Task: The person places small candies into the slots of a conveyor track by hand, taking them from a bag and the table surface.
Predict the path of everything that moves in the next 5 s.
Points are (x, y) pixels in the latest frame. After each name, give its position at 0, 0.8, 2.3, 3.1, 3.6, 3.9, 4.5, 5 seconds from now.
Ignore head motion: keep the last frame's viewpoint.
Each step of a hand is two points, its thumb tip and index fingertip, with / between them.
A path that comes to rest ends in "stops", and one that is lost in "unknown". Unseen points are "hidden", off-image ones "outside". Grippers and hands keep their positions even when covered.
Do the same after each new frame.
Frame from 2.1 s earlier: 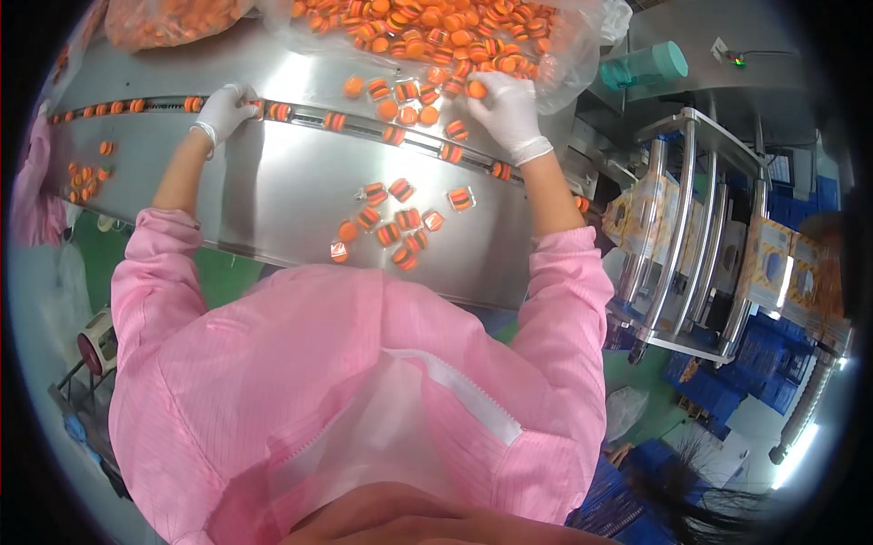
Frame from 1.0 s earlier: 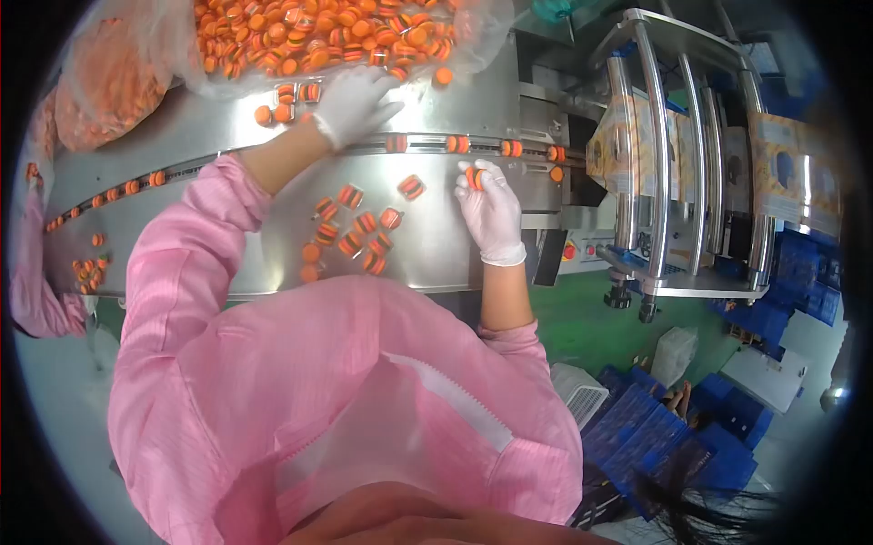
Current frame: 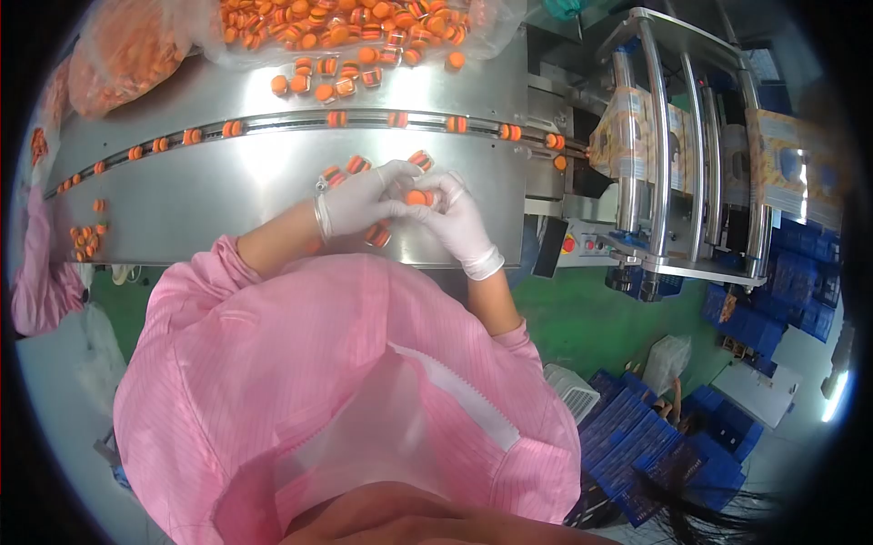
orange burger-shaped candy: (417, 198) (394, 125) hidden hidden hidden hidden hidden hidden
orange burger-shaped candy: (280, 84) (280, 84) (280, 84) (241, 127) hidden hidden hidden hidden
orange burger-shaped candy: (300, 83) (300, 83) (300, 83) (300, 83) (235, 100) (202, 112) (179, 140) hidden
left hand: (406, 211)/(414, 177) (335, 177)/(339, 151) (260, 112)/(259, 100) (236, 116)/(239, 115) (310, 98)/(307, 86) (206, 112)/(206, 100) (167, 153)/(175, 133) (323, 91)/(308, 72)
right hand: (409, 206)/(418, 185) (384, 130)/(381, 119) (406, 169)/(413, 148) stops

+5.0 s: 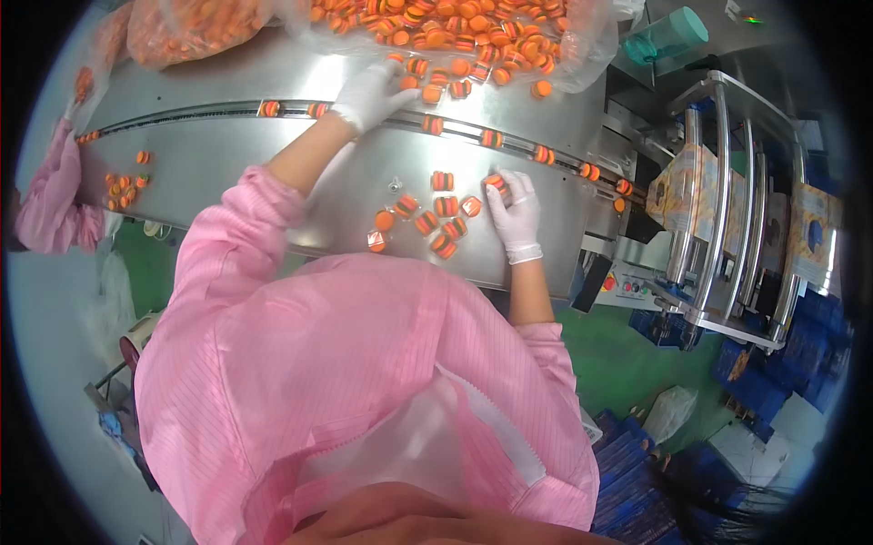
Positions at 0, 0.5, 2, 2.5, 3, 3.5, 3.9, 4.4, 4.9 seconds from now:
orange burger-shaped candy: (495, 183) (494, 184) (498, 179) (453, 126) (462, 129) stops
orange burger-shaped candy: (408, 83) (303, 74) hidden hidden hidden hidden hidden hidden hidden
orange burger-shaped candy: (431, 94) (431, 94) (431, 94) (431, 94) (422, 94) (357, 109) (380, 113) hidden hidden
orange burger-shaped candy: (460, 90) (460, 90) (460, 90) (460, 90) (456, 86) (427, 114) (435, 122) hidden hidden
orange burger-shaped candy: hidden (417, 68) (417, 68) (417, 68) (417, 68) (417, 68) (416, 74) (352, 113) (433, 125)
orange burger-shaped candy: hidden (438, 77) (438, 77) (438, 77) (438, 77) (438, 77) (435, 81) (421, 108) (484, 130)
left hand: (414, 93)/(399, 69) (302, 71)/(302, 62) (324, 86)/(326, 83) (372, 107)/(365, 89) (427, 98)/(413, 86) (350, 112)/(353, 100) (411, 79)/(414, 65) (350, 118)/(350, 108) (451, 92)/(459, 73)
right hand: (490, 187)/(498, 170) (488, 188)/(496, 169) (491, 186)/(505, 173) (449, 134)/(463, 129) (456, 95)/(466, 76) (430, 123)/(437, 112) (424, 83)/(437, 68) (420, 104)/(423, 96) (478, 80)/(477, 62)

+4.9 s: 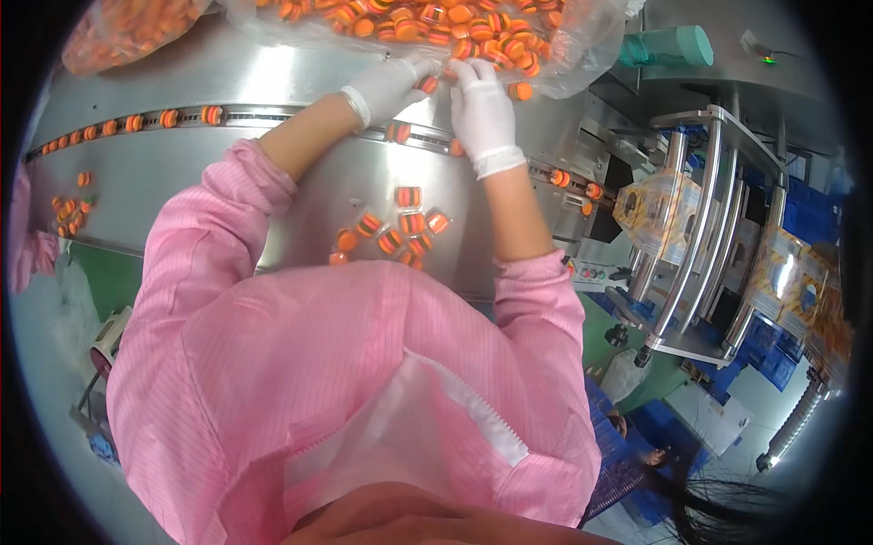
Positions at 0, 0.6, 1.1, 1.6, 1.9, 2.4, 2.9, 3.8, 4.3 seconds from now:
orange burger-shaped candy: (428, 84) (352, 123) (398, 131) (398, 131) (398, 131) hidden hidden hidden hidden
orange burger-shaped candy: (454, 67) (439, 92) (398, 159) (390, 185) stops
orange burger-shaped candy: hidden hidden (340, 19) (289, 160) (283, 173) stops
orange burger-shaped candy: (520, 91) (520, 91) (520, 91) (520, 91) (517, 90) (517, 117) (508, 151) (483, 151) (527, 165)
left hand: (419, 93)/(430, 71) (344, 121)/(339, 101) (355, 26)/(343, 19) (292, 169)/(288, 152) (288, 184)/(280, 154) (398, 4)/outside (403, 13)/outside (404, 26)/(404, 18) (347, 56)/(345, 47)
right hand: (454, 87)/(455, 66) (440, 97)/(445, 82) (400, 166)/(395, 152) (505, 108)/(519, 99) (516, 92)/(526, 93) (507, 119)/(529, 105) (497, 155)/(517, 138) (481, 152)/(496, 163) (525, 166)/(539, 170)

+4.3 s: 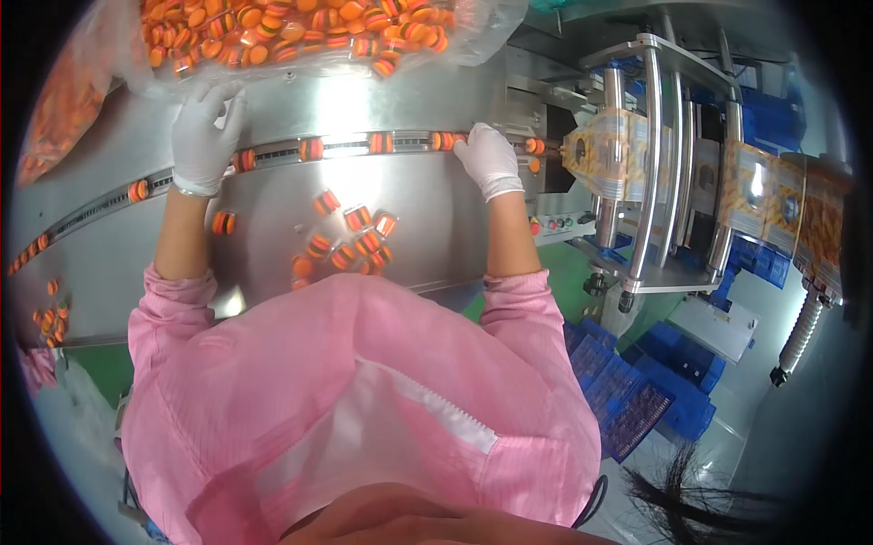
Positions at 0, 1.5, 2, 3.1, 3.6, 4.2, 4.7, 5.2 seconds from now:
orange burger-shaped candy: hidden (464, 210) (447, 192) (413, 200) (502, 154) (508, 145) (533, 161) hidden
orange burger-shaped candy: hidden (432, 210) (432, 215) (432, 215) (432, 215) (443, 146) (477, 147) (477, 147)
left hand: (243, 95)/(239, 86) (294, 18)/(286, 12) (288, 36)/(287, 38) (425, 203)/(397, 161) (395, 237)/(383, 206) (452, 148)/(449, 142) (437, 113)/(421, 96) (337, 211)/(319, 191)
right hand: (457, 142)/(473, 142) (464, 216)/(464, 193) (442, 202)/(446, 166) (413, 197)/(409, 182) (489, 152)/(508, 133) (506, 140)/(504, 133) (456, 202)/(459, 183) (380, 274)/(385, 253)

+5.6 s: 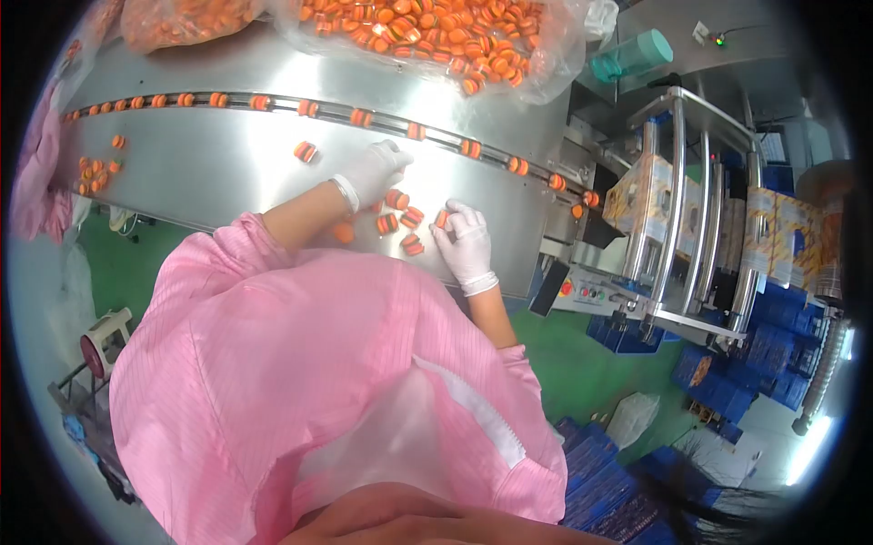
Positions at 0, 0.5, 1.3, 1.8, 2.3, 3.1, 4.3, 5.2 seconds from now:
orange burger-shaped candy: (340, 157) (264, 113) (247, 122) (247, 122) (247, 124) (247, 124) (270, 100) hidden
orange burger-shaped candy: hidden hidden hidden (490, 15) (480, 127) (426, 196) stops
left hand: (399, 176)/(407, 162) (271, 117)/(268, 98) (255, 121)/(250, 113) (256, 124)/(251, 113) (256, 123)/(251, 113) (257, 122)/(252, 112) (266, 95)/(265, 93) (397, 45)/(390, 34)
right hand: (434, 230)/(448, 229) (438, 223)/(456, 221) (478, 34)/(481, 13) (484, 19)/(496, 12) (463, 118)/(483, 113) (511, 37)/(519, 36) (507, 36)/(524, 25) (438, 62)/(440, 48)

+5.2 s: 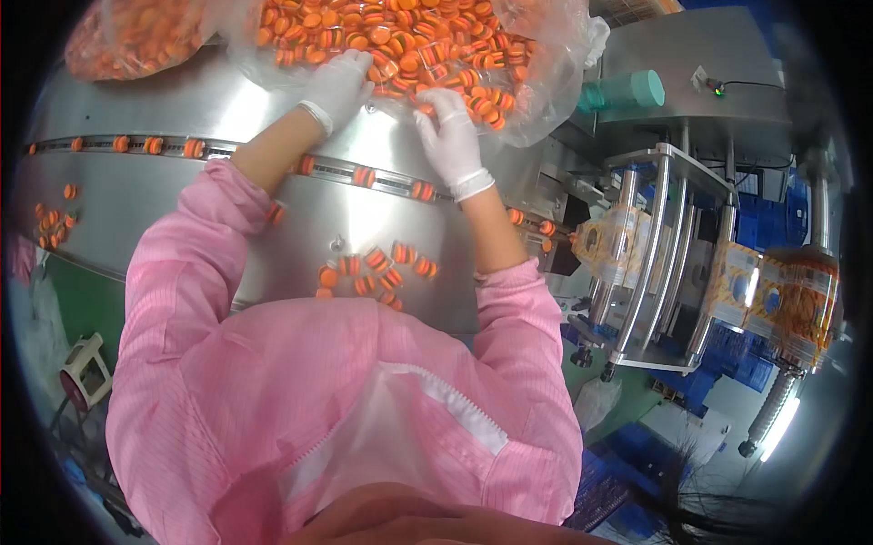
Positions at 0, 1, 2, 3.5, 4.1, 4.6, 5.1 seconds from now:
orange burger-shaped candy: (426, 108) (395, 230) (401, 231) (356, 198) (397, 184) hidden hidden
orange burger-shaped candy: hidden hidden (288, 60) (231, 155) (352, 172) (352, 172) hidden
orange burger-shaped candy: hidden hidden hidden hidden (301, 34) (242, 89) (206, 138)
left hand: (370, 82)/(362, 67) (202, 180)/(203, 166) (283, 69)/(286, 53) (226, 136)/(213, 127) (299, 41)/(296, 27) (228, 86)/(240, 78) (194, 132)/(204, 125)
right hand: (420, 116)/(423, 98) (392, 239)/(397, 225) (397, 238)/(405, 221) (356, 204)/(366, 194) (406, 129)/(423, 113) (379, 90)/(400, 78) (384, 95)/(401, 76)

